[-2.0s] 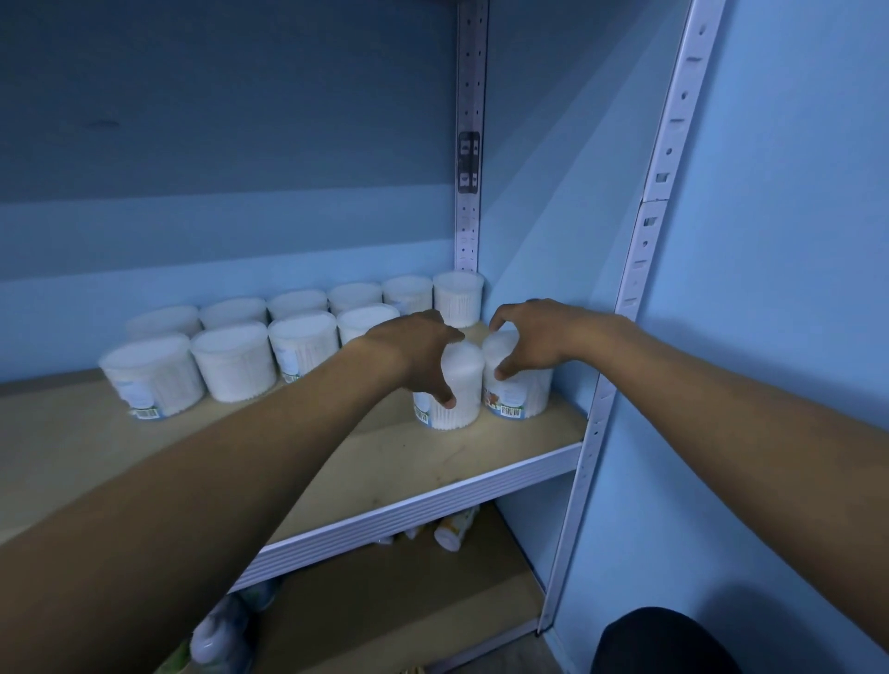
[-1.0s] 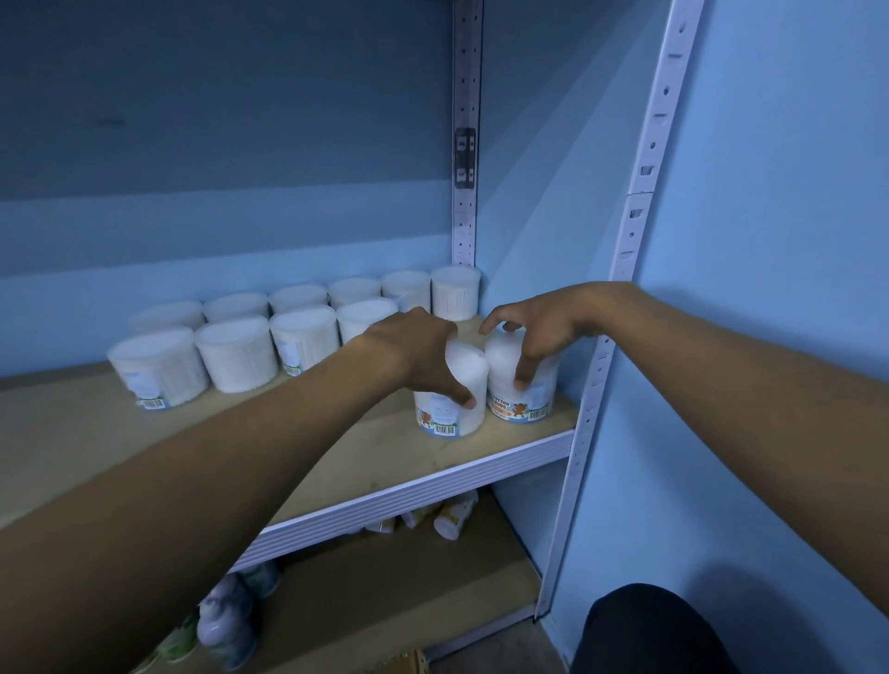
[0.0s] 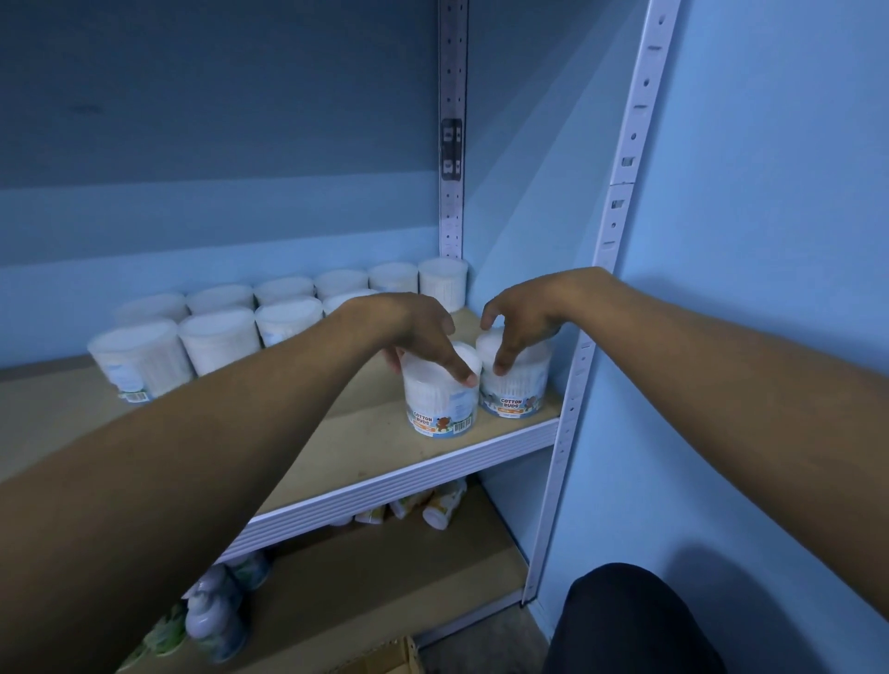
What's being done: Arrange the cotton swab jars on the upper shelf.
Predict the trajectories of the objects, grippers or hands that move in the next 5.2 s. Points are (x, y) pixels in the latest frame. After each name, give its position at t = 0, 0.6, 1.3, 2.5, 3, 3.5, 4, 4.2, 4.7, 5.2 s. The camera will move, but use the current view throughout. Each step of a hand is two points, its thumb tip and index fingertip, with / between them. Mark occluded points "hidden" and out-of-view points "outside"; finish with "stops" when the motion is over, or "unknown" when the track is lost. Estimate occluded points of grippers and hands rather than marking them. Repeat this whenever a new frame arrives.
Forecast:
white cotton swab jar: (514, 375) (521, 381) (522, 384) (466, 429) stops
white cotton swab jar: (346, 302) (346, 302) (346, 302) (346, 302) (346, 302) (349, 326) (351, 328) (353, 329) (355, 346) (345, 374)
white cotton swab jar: (289, 321) (289, 321) (289, 321) (289, 321) (289, 321) (290, 334) (292, 337) (293, 338) (289, 357) (268, 391)
left hand: (478, 381)/(448, 332) (492, 378)/(438, 352) (495, 376)/(434, 346) (320, 342)/(307, 312) (278, 346)/(269, 300) (315, 341)/(302, 298) (316, 340)/(310, 297) (317, 341)/(314, 301) (309, 343)/(314, 312) (299, 384)/(292, 336)
right hand: (494, 373)/(484, 324) (512, 376)/(482, 335) (511, 377)/(482, 335) (402, 334)/(392, 304) (349, 335)/(345, 292) (336, 335)/(341, 287) (336, 335)/(330, 290) (340, 339)/(328, 292) (331, 343)/(325, 307) (329, 373)/(324, 323)

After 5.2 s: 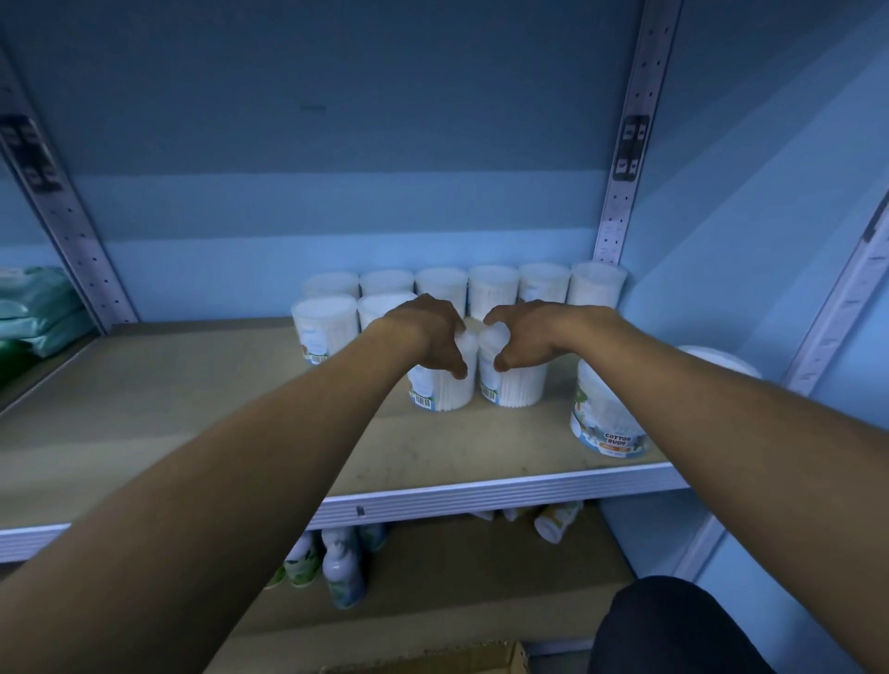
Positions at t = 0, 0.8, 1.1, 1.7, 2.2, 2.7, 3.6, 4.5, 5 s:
white cotton swab jar: (511, 367) (515, 388) (515, 390) (531, 402) (531, 402) (536, 409) (538, 413) (536, 416) (523, 435)
white cotton swab jar: (443, 371) (434, 391) (436, 393) (446, 411) (447, 411) (449, 413) (450, 419) stops
left hand: (469, 369)/(461, 323) (453, 384)/(436, 315) (459, 389)/(433, 336) (490, 397)/(430, 361) (474, 407)/(455, 348) (479, 405)/(447, 364) (488, 407)/(439, 368) (431, 372)/(423, 356) (350, 352)/(339, 315)
right hand: (493, 363)/(488, 314) (472, 375)/(504, 331) (488, 384)/(503, 341) (540, 406)/(491, 343) (499, 403)/(511, 353) (523, 417)/(497, 357) (529, 419)/(497, 361) (500, 391)/(490, 350) (433, 350)/(427, 311)

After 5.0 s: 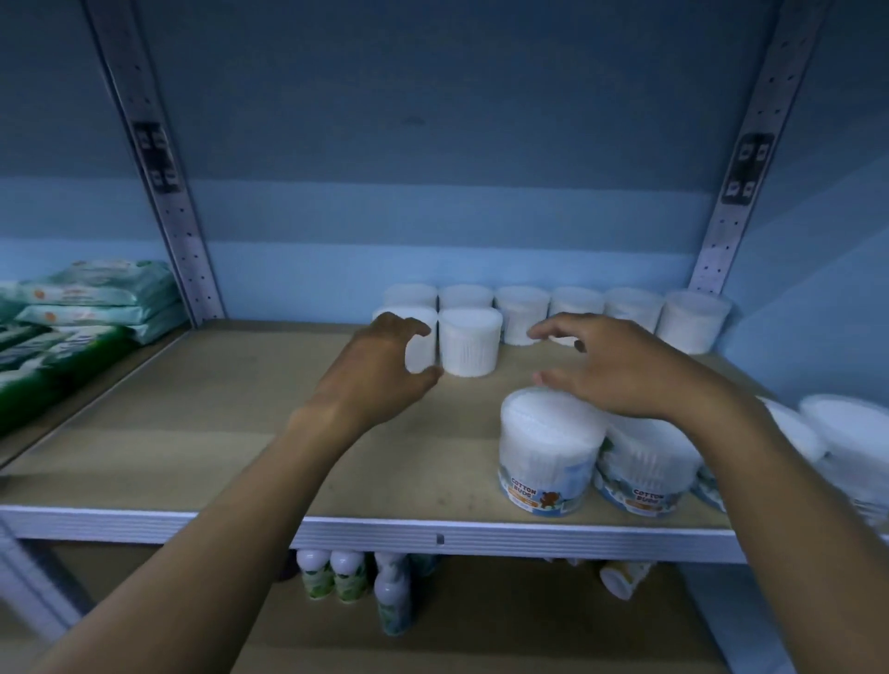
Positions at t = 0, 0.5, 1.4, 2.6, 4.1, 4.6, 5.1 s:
white cotton swab jar: (469, 341) (463, 340) (458, 352) (429, 426) (431, 449) (438, 449) (445, 450)
white cotton swab jar: (414, 339) (407, 339) (394, 350) (338, 431) (331, 447) (338, 449) (344, 453)
left hand: (438, 367)/(428, 328) (430, 336)/(405, 306) (418, 349)/(391, 303) (380, 426)/(340, 371) (368, 438)/(371, 360) (375, 441)/(371, 377) (394, 442)/(370, 381)
right hand: (533, 374)/(526, 330) (450, 326)/(457, 282) (433, 348)/(435, 312) (408, 424)/(390, 374) (388, 445)/(435, 386) (422, 453)/(412, 379) (450, 453)/(411, 384)

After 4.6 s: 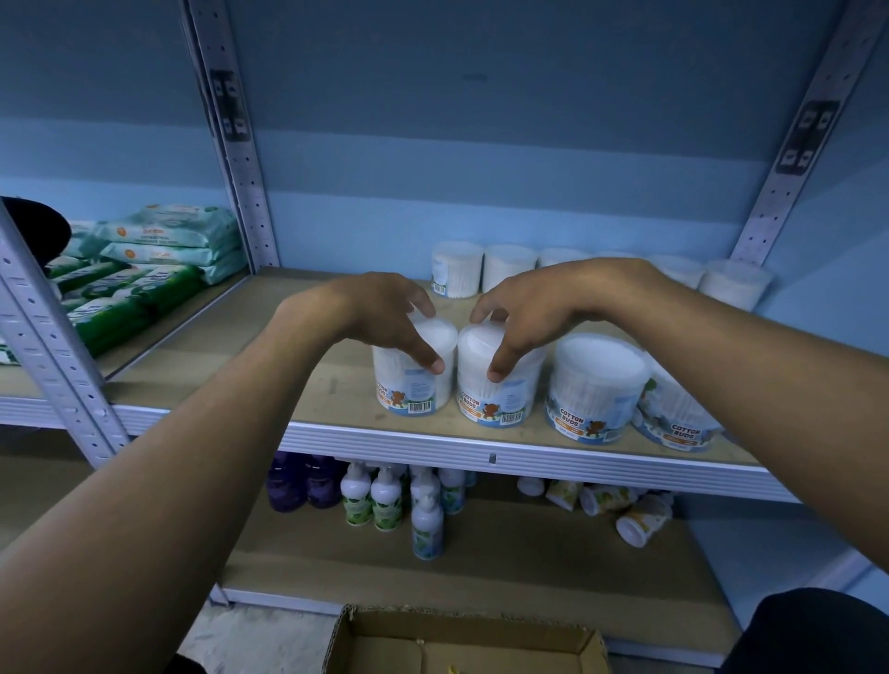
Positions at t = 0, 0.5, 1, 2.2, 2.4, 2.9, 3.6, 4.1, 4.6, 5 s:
white cotton swab jar: (836, 368) (836, 368) (836, 368) (836, 368) (836, 368) (836, 368) (849, 418) (843, 420) (848, 431) (848, 431)
white cotton swab jar: (750, 439) (750, 439) (750, 439) (750, 439) (750, 439) (750, 439) (806, 408) (799, 408) (791, 400) (802, 402)
white cotton swab jar: (499, 375) (505, 377) (503, 377) (509, 376) (543, 354) stops
white cotton swab jar: (414, 368) (419, 372) (416, 371) (422, 370) (429, 350) stops
left hand: (444, 365)/(435, 314) (462, 366)/(434, 318) (447, 361)/(432, 311) (464, 366)/(433, 302) (516, 352)/(476, 288) (720, 366)/(676, 303) (851, 415)/(806, 331) (872, 420)/(784, 354) (767, 423)/(717, 335) (755, 417)/(695, 354)
right hand: (486, 377)/(471, 319) (510, 379)/(472, 321) (479, 374)/(475, 319) (499, 375)/(476, 309) (592, 354)/(558, 289) (857, 382)/(798, 308) (880, 411)/(848, 333) (878, 415)/(835, 351) (865, 419)/(814, 328) (814, 413)/(769, 341)

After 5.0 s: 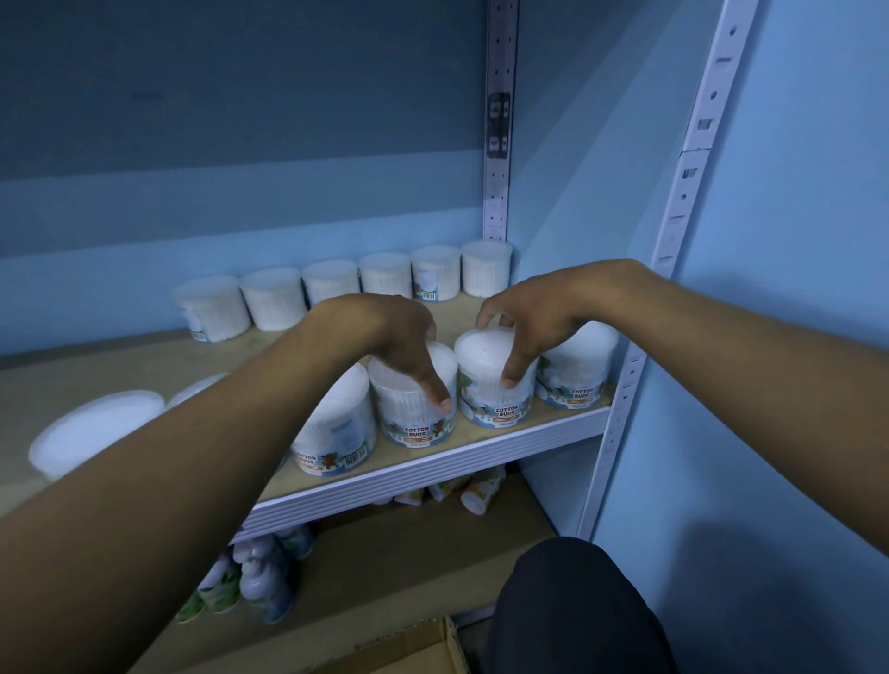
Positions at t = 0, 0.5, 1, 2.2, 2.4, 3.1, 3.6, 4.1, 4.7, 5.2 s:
white cotton swab jar: (495, 378) (496, 379) (499, 379) (506, 392) stops
white cotton swab jar: (199, 391) (199, 391) (199, 391) (212, 444) (217, 441) (222, 436) (185, 450) (249, 411) stops
white cotton swab jar: (92, 432) (92, 432) (92, 432) (92, 432) (92, 432) (69, 480) (62, 484) (168, 446) (168, 446) hidden
left hand: (455, 406)/(426, 351) (453, 404)/(423, 328) (356, 443)/(346, 378) (217, 449)/(233, 372) (223, 447)/(234, 371) (178, 460)/(198, 356) (97, 473)/(136, 391) (201, 375)/(202, 328) (400, 291)/(396, 264) (443, 270)/(438, 241)
right hand: (502, 386)/(478, 324) (509, 388)/(477, 327) (501, 397)/(469, 330) (300, 436)/(294, 363) (306, 436)/(293, 363) (301, 440)/(279, 357) (203, 444)/(221, 368) (267, 374)/(284, 323) (459, 295)/(463, 272) (467, 268)/(479, 229)

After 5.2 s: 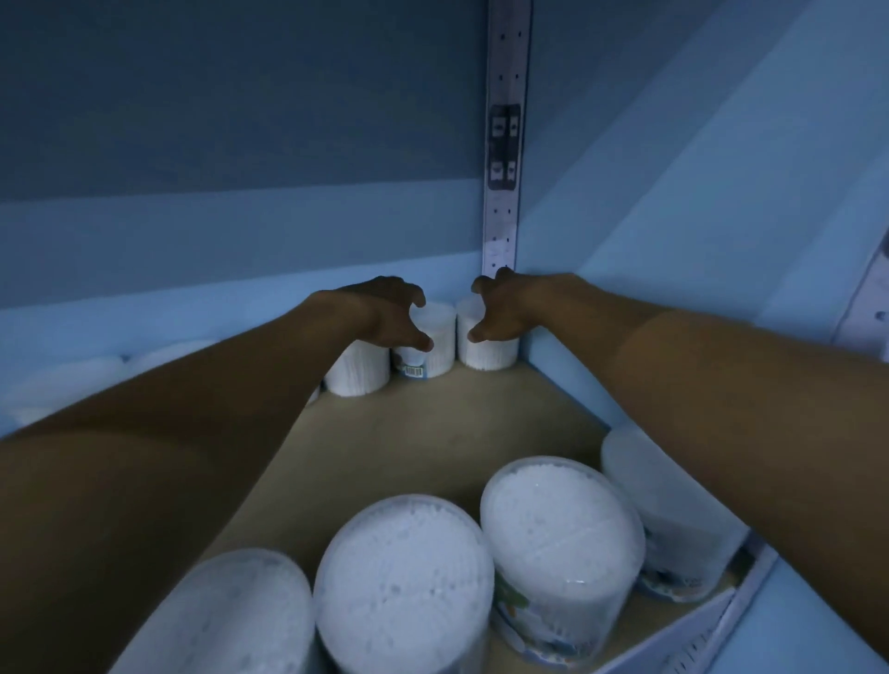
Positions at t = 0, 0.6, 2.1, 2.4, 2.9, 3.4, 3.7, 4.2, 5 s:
white cotton swab jar: (488, 335) (487, 337) (519, 381) (519, 383) (528, 389) (531, 393) (535, 395) (540, 397) (553, 410)
white cotton swab jar: (425, 341) (424, 342) (433, 384) (433, 388) (440, 406) (443, 410) (449, 416) (452, 418) (461, 431)
left hand: (434, 340)/(424, 297) (436, 337)/(429, 298) (446, 381)/(438, 317) (456, 384)/(431, 323) (493, 384)/(437, 329) (477, 403)/(443, 356) (502, 397)/(447, 348) (481, 416)/(462, 365) (506, 423)/(467, 372)
right hand: (466, 334)/(478, 279) (466, 334)/(472, 290) (478, 371)/(502, 328) (493, 382)/(502, 332) (504, 389)/(484, 327) (534, 397)/(500, 337) (528, 400)/(484, 333) (539, 404)/(518, 353) (546, 411)/(503, 355)

